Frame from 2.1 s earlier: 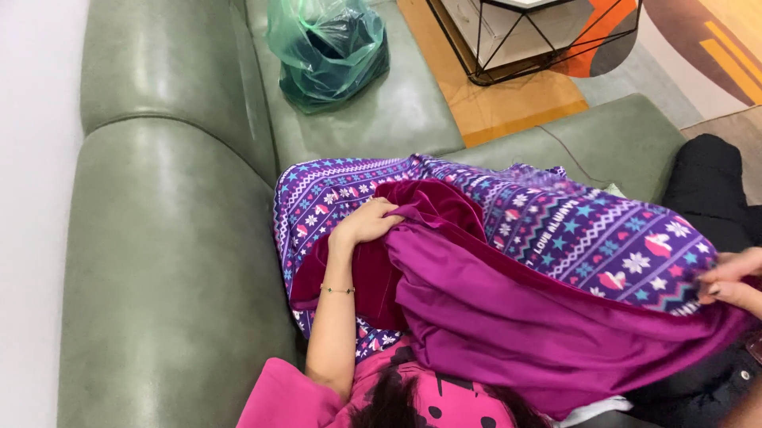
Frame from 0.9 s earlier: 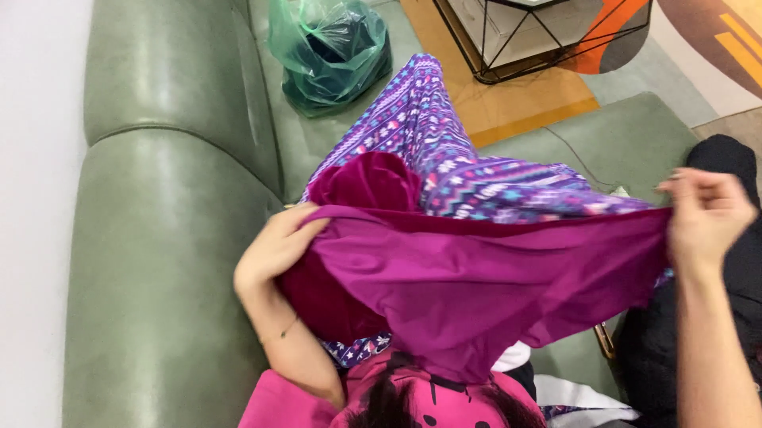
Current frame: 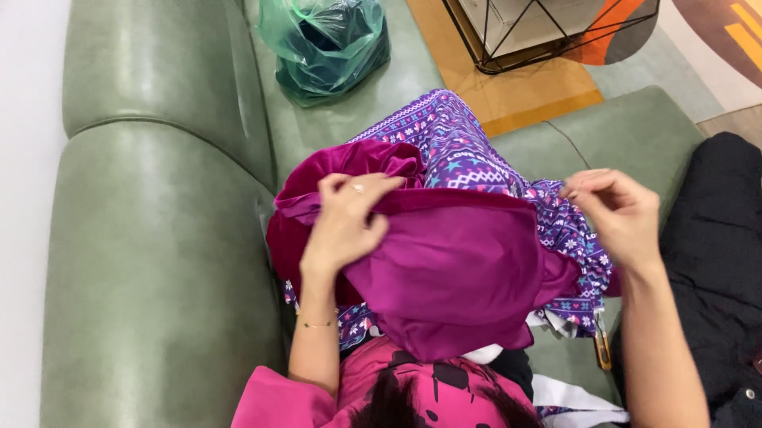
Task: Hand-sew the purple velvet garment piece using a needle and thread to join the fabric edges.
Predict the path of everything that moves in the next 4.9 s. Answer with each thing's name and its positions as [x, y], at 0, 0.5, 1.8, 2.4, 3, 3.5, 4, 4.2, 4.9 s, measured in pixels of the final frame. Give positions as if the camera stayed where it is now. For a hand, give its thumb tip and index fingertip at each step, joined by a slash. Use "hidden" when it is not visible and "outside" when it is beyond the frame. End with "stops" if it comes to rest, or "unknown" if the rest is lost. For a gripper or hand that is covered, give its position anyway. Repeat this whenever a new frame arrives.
purple velvet garment: [417, 250] [413, 249] [409, 244] [400, 248] [395, 248] [393, 258] stops
threaded sewing needle: hidden hidden hidden [490, 207] [484, 201] [482, 202] [480, 204] [481, 200] [455, 227]
left hand: [376, 216]/[398, 180] [405, 206]/[420, 190] [396, 204]/[407, 203] [426, 204]/[426, 195] [402, 204]/[404, 191] [414, 229]/[421, 218] [407, 208]/[426, 208] [406, 208]/[423, 205] [425, 210]/[421, 201]
right hand: [571, 194]/[575, 195] [548, 240]/[551, 242] [507, 209]/[511, 203] [498, 203]/[499, 199] [499, 198]/[494, 201] [486, 231]/[485, 229] [485, 206]/[480, 211] [494, 207]/[488, 208] [477, 217]/[468, 218]

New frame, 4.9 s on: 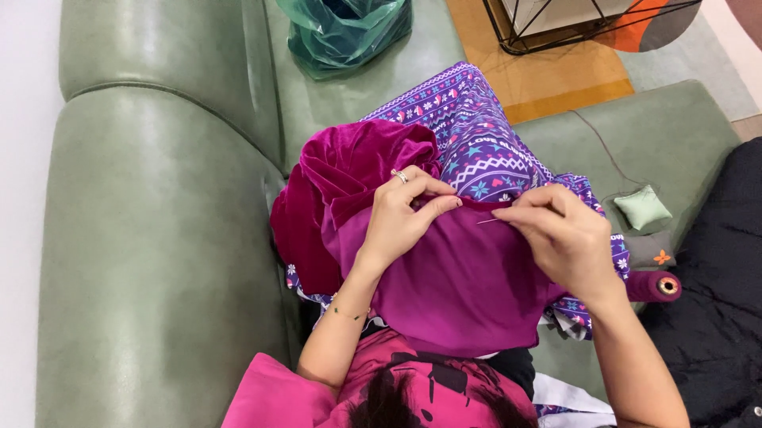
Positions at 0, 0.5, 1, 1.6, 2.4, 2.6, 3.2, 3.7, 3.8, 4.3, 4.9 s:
purple velvet garment: [419, 247] [418, 252] [419, 260] [416, 252] [384, 229] [380, 222] [429, 245] [431, 251] [430, 257] [430, 259] [385, 225]
threaded sewing needle: [488, 221] [486, 217] [485, 213] [461, 210] hidden hidden hidden hidden hidden hidden hidden
left hand: [457, 201]/[453, 190] [446, 214]/[444, 210] [453, 222]/[453, 215] [442, 215]/[440, 211] [493, 237]/[496, 231] [478, 216]/[483, 205] [450, 196]/[463, 198] [458, 192]/[464, 194] [461, 199]/[465, 194] [486, 198]/[481, 184] [486, 239]/[491, 235]
right hand: [514, 212]/[504, 212] [513, 215]/[504, 216] [512, 212]/[502, 213] [483, 203]/[482, 207] [520, 235]/[534, 243] [527, 219]/[540, 230] [530, 212]/[544, 222] [532, 211]/[550, 226] [535, 213]/[551, 225] [531, 216]/[548, 223] [506, 237]/[520, 247]

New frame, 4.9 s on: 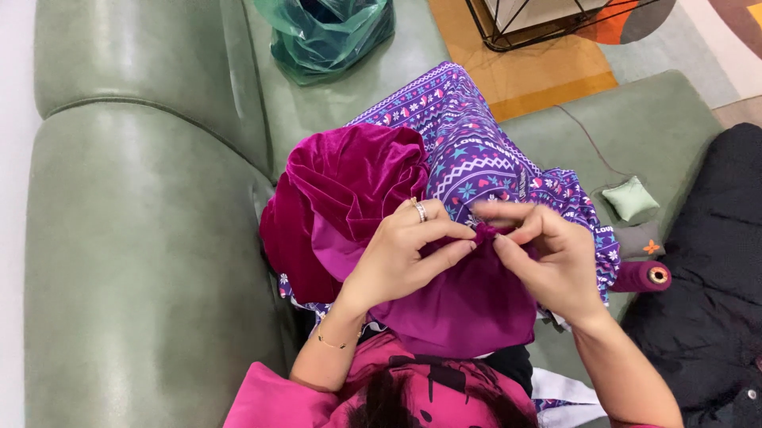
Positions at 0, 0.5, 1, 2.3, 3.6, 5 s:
purple velvet garment: [369, 232] [370, 233] [377, 239] [416, 250] [415, 250] [400, 256]
threaded sewing needle: hidden [502, 227] [477, 213] hidden hidden [468, 207]
left hand: [470, 242]/[474, 238] [475, 239]/[478, 237] [475, 221]/[477, 226] [408, 205]/[404, 219] [423, 207]/[430, 193] [436, 199]/[428, 191]
right hand: [491, 239]/[505, 247] [505, 230]/[508, 227] [471, 242]/[483, 222] outside/[727, 367] [544, 215]/[542, 216] [495, 206]/[483, 206]

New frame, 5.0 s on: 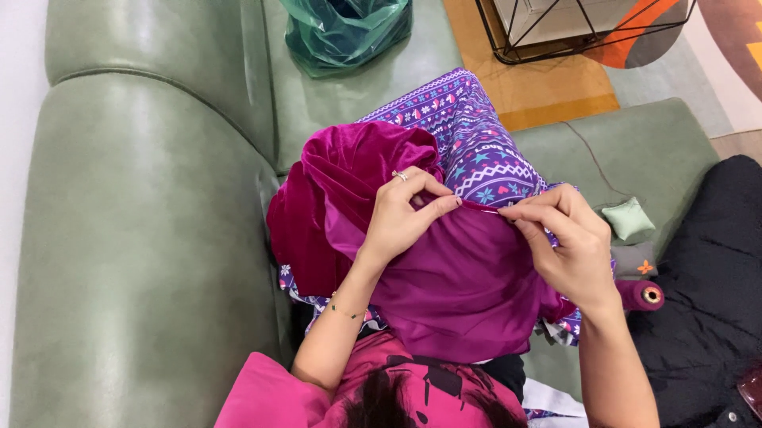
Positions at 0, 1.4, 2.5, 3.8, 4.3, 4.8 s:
purple velvet garment: [417, 256] [423, 271] [430, 269] [434, 250] [437, 257] [437, 260]
left hand: [457, 201]/[449, 193] [460, 221]/[459, 217] [466, 217]/[466, 213] [475, 197]/[483, 190] [474, 193]/[490, 197] [501, 201]/[498, 186]
right hand: [518, 212]/[506, 212] [490, 216]/[483, 218] [502, 211]/[488, 209] [553, 218]/[563, 231] [550, 219]/[562, 234] [547, 228]/[559, 241]

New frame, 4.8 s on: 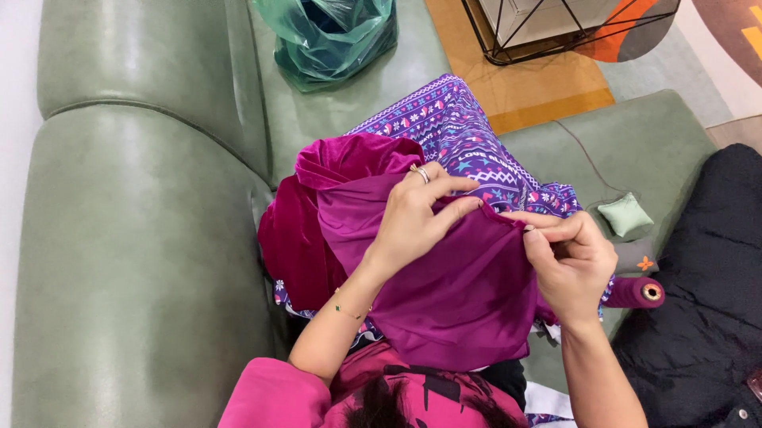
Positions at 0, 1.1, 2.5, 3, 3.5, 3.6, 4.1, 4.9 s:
purple velvet garment: [419, 264] [380, 244] [422, 275] [415, 260] [372, 228] [371, 236] [408, 260] [409, 258]
left hand: [477, 203]/[474, 188] [480, 248]/[483, 245] [433, 236]/[422, 246] [409, 218]/[399, 230] [447, 308]/[445, 304] [475, 318]/[472, 314] [440, 215]/[450, 205] [420, 218]/[431, 218]
right hand: [526, 227]/[537, 240] [522, 245]/[535, 253] [682, 396]/[609, 374] [582, 405]/outside [589, 309]/[596, 315] [668, 327]/[665, 321] [506, 221]/[500, 219] [505, 226]/[492, 228]

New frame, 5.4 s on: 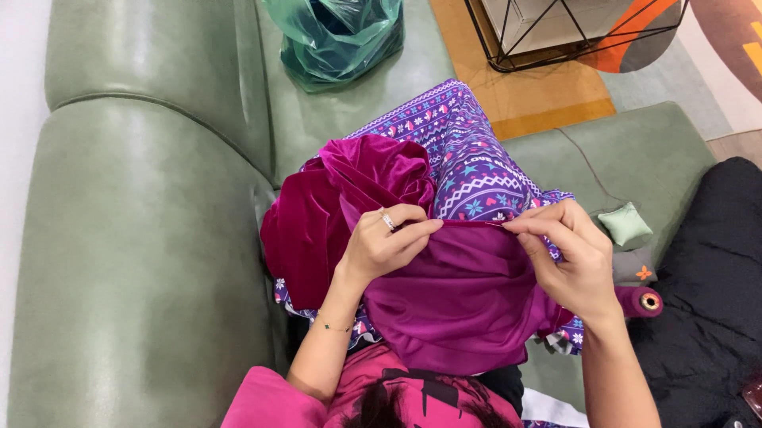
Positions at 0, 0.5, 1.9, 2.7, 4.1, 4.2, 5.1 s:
purple velvet garment: [417, 264] [413, 268] [370, 239] [425, 268] [378, 250] [399, 260] [408, 273]
left hand: [428, 223]/[436, 225] [459, 221]/[440, 215] [459, 241]/[461, 238] [408, 243]/[443, 226] [461, 241]/[492, 217] [500, 228]/[526, 220] [462, 204]/[476, 195]
right hand: [521, 227]/[510, 227] [516, 224]/[505, 226] [487, 229]/[476, 233] [555, 305]/[571, 325] [569, 252]/[578, 258] [573, 253]/[581, 258] [532, 227]/[544, 232]

